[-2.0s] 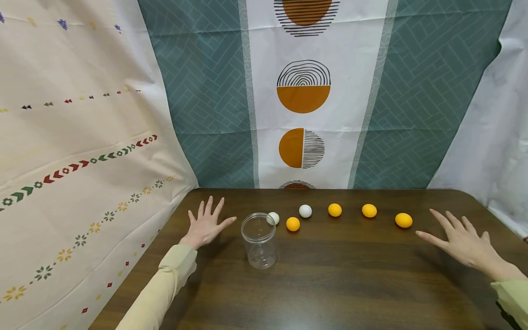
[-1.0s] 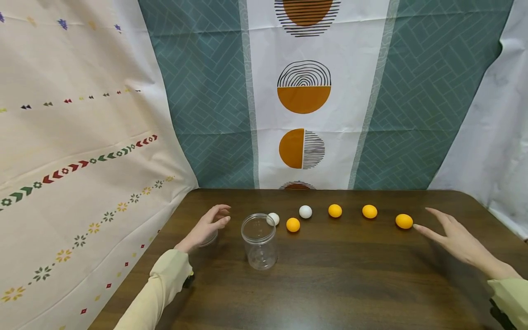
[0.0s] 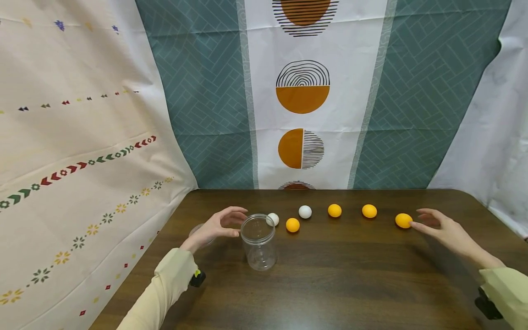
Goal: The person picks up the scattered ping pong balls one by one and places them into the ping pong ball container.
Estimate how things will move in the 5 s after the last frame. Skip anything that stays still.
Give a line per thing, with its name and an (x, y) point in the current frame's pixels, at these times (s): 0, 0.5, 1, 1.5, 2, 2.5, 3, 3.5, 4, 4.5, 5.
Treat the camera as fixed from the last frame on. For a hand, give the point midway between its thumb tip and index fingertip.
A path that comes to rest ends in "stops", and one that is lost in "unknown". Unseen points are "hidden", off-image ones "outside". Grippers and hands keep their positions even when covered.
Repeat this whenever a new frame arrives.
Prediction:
clear plastic container: (259, 242) (259, 242) (259, 242) (259, 242) (261, 243) (264, 243) (268, 245) (272, 247) (277, 249) (282, 250) (287, 250)
left hand: (240, 223) (245, 228) (247, 227) (250, 227) (251, 228) (255, 229) (259, 231) (263, 232) (268, 234) (274, 236) (278, 236)
right hand: (415, 218) (411, 218) (408, 218) (407, 218) (406, 218) (405, 218) (404, 218) (402, 218) (399, 218) stops

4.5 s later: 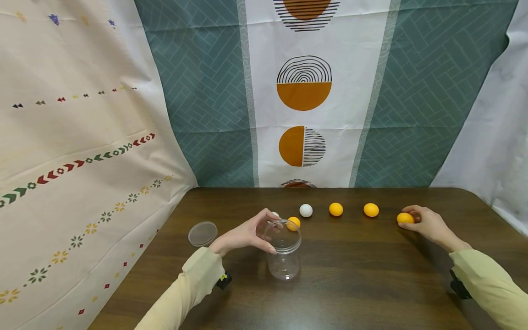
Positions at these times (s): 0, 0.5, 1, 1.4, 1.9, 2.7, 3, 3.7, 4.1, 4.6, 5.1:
clear plastic container: (283, 249) (288, 250) (294, 248) (297, 249) (302, 249) (306, 248) stops
orange ping pong ball: (405, 219) (406, 221) (404, 219) (400, 217) (396, 217) (384, 213) (380, 212) (367, 208) (361, 206) (353, 206) (340, 208)
left hand: (274, 236) (278, 236) (285, 236) (288, 236) (292, 235) (298, 233) stops
right hand: (399, 218) (400, 221) (397, 218) (395, 216) (391, 215) (379, 212) (374, 210) (363, 206) (358, 205) (350, 205) (336, 208)

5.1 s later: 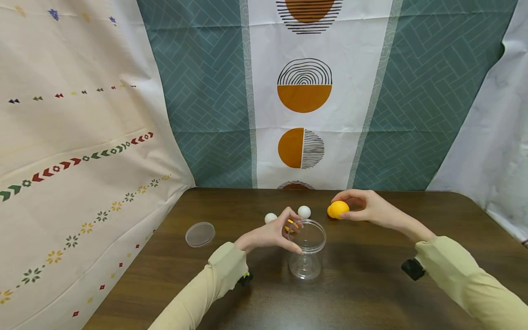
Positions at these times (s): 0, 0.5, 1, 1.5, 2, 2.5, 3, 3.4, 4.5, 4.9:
orange ping pong ball: (340, 210) (331, 212) (321, 216) (314, 220) (310, 224) (310, 227) (310, 225) (310, 225) (313, 258) (313, 258)
right hand: (336, 210) (326, 213) (318, 218) (309, 221) (306, 225) (306, 228) (306, 227) (307, 228) (308, 225) (310, 223)

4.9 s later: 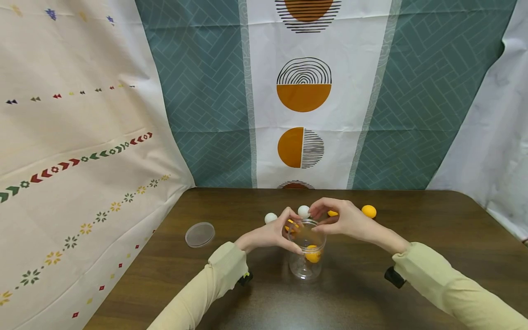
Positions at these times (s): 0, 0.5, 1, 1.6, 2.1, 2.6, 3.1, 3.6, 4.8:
right hand: (310, 222) (320, 216) (335, 208) (348, 205) (356, 204) (361, 204) (367, 204) stops

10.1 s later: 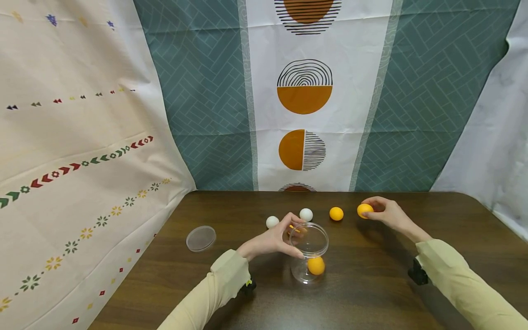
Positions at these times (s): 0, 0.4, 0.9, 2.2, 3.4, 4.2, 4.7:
orange ping pong ball: (365, 211) (358, 209) (351, 207) (340, 206) (323, 212) (315, 221) (314, 222)
right hand: (361, 209) (354, 207) (348, 205) (336, 204) (321, 211) (312, 221) (312, 222)

